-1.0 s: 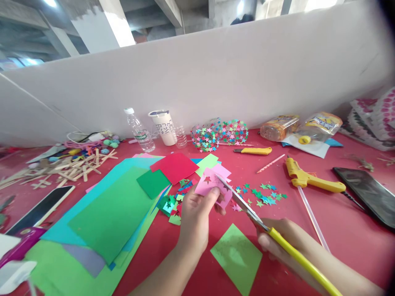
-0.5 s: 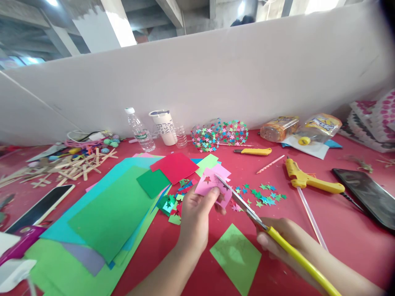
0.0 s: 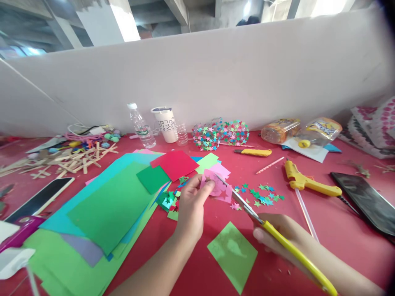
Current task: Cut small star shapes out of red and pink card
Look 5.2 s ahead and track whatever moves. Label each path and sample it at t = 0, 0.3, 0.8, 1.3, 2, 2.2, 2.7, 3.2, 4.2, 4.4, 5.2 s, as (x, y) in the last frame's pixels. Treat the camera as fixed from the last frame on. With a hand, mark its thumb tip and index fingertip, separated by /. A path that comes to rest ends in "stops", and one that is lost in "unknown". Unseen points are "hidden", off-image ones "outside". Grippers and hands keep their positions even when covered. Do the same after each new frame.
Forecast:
yellow-handled scissors: (264, 224) (265, 225) (265, 227) (265, 226) (269, 221) (272, 211) (269, 216) (277, 207) (267, 227) stops
pink card with star cutouts: (217, 186) (221, 188) (220, 189) (220, 188) (219, 186) (228, 201) (252, 240) (252, 213) (216, 177) stops
left hand: (213, 181)/(212, 187) (218, 184)/(220, 186) (223, 184)/(224, 184) (222, 185)/(222, 185) (215, 183)/(214, 182) (228, 195)/(225, 196) (254, 242)/(255, 239) (259, 217)/(262, 219) (220, 184)/(219, 192) stops
right hand: (245, 230)/(269, 243) (257, 230)/(272, 249) (255, 229)/(263, 253) (250, 229)/(268, 252) (253, 222)/(271, 243) (256, 213)/(269, 236) (253, 232)/(270, 240) (254, 215)/(270, 233) (257, 242)/(270, 249) (257, 240)/(270, 249) (252, 230)/(272, 248)

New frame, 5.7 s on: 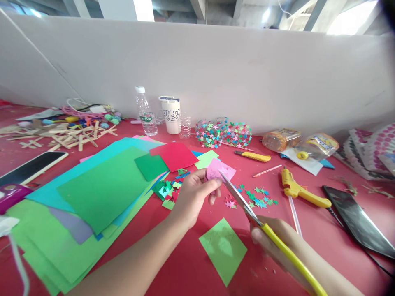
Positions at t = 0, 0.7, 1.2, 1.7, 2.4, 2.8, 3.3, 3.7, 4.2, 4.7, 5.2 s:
pink card with star cutouts: (220, 171) (219, 172) (218, 174) (216, 175) (217, 180) (218, 180) (216, 177) (221, 167) (215, 166) stops
left hand: (223, 181)/(220, 186) (221, 180)/(222, 185) (223, 179)/(224, 178) (222, 181)/(225, 182) (227, 183)/(230, 185) (228, 183)/(230, 182) (224, 181)/(223, 185) (224, 179)/(223, 183) (219, 175)/(218, 176) (218, 175)/(216, 179) (217, 176)/(214, 182)
right hand: (247, 226)/(263, 245) (246, 226)/(261, 245) (251, 226)/(261, 246) (256, 227)/(262, 250) (251, 226)/(249, 249) (254, 225)/(264, 251) (253, 223)/(263, 248) (252, 220)/(260, 247) (245, 225)/(261, 248) (251, 227)/(264, 249) (245, 222)/(263, 247)

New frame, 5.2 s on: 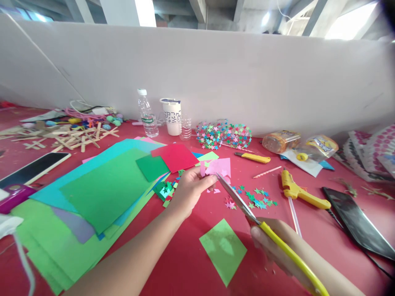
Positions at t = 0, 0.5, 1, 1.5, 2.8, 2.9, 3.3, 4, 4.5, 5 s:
left hand: (217, 177)/(214, 183) (216, 177)/(214, 184) (212, 174)/(212, 182) (218, 177)/(215, 179) (217, 176)/(216, 179) (218, 177)/(217, 179) (219, 177)/(219, 180) (220, 178)/(220, 180) (218, 177)/(217, 179) (220, 175)/(219, 175)
right hand: (245, 222)/(263, 247) (246, 221)/(261, 248) (249, 224)/(262, 247) (253, 228)/(255, 250) (251, 226)/(258, 252) (251, 226)/(252, 249) (247, 227)/(252, 253) (248, 225)/(257, 255) (252, 227)/(261, 253) (245, 225)/(257, 253)

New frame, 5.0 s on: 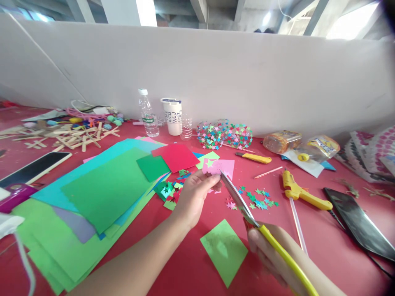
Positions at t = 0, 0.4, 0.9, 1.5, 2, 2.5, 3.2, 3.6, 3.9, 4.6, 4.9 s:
left hand: (221, 176)/(220, 175) (218, 176)/(220, 178) (219, 175)/(216, 176) (217, 176)/(216, 180) (217, 176)/(216, 181) (216, 176)/(215, 181) (216, 176)/(215, 181) (216, 176)/(215, 181) (216, 176)/(214, 178) (217, 177)/(215, 181) (219, 179)/(216, 183)
right hand: (247, 226)/(259, 253) (240, 227)/(259, 252) (240, 227)/(258, 252) (251, 230)/(264, 250) (248, 229)/(268, 250) (248, 224)/(264, 250) (249, 224)/(262, 251) (243, 226)/(263, 250) (252, 225)/(261, 250) (253, 226)/(264, 249) (257, 225)/(269, 248)

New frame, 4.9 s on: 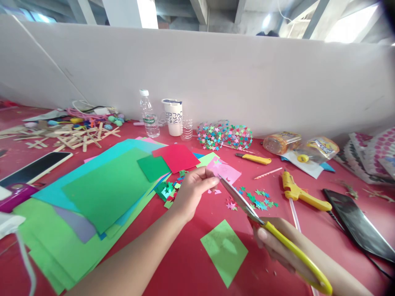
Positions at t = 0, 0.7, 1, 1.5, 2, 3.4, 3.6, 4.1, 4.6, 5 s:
yellow-handled scissors: (265, 224) (265, 225) (263, 225) (261, 227) (261, 227) (261, 227) (259, 227) stops
left hand: (219, 179)/(217, 183) (217, 180)/(213, 185) (217, 179)/(213, 183) (218, 175)/(215, 181) (219, 177)/(220, 177) (218, 180)/(217, 184) (223, 181)/(222, 185) (222, 179)/(219, 183) (215, 174)/(214, 177) (216, 172)/(214, 174)
right hand: (257, 225)/(269, 248) (250, 229)/(274, 248) (252, 225)/(269, 244) (253, 227)/(261, 253) (254, 226)/(261, 253) (254, 227)/(260, 250) (249, 225)/(258, 251) (245, 229)/(257, 251) (245, 229)/(258, 252) (241, 229)/(257, 251)

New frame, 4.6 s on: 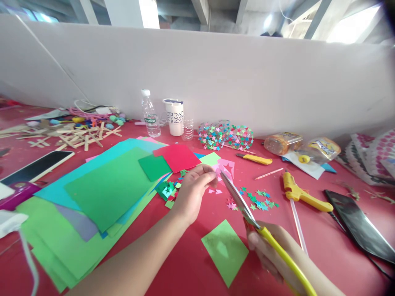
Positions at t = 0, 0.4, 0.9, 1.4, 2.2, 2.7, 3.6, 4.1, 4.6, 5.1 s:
left hand: (216, 174)/(215, 177) (218, 173)/(215, 174) (217, 173)/(216, 177) (220, 175)/(219, 180) (220, 175)/(218, 182) (219, 175)/(216, 180) (219, 175)/(217, 182) (217, 178)/(217, 185) (219, 177)/(219, 187) (220, 178)/(221, 185)
right hand: (246, 229)/(259, 252) (242, 229)/(258, 251) (251, 235)/(261, 255) (251, 235)/(260, 256) (251, 224)/(263, 249) (246, 224)/(263, 248) (242, 226)/(263, 248) (253, 227)/(260, 250) stops

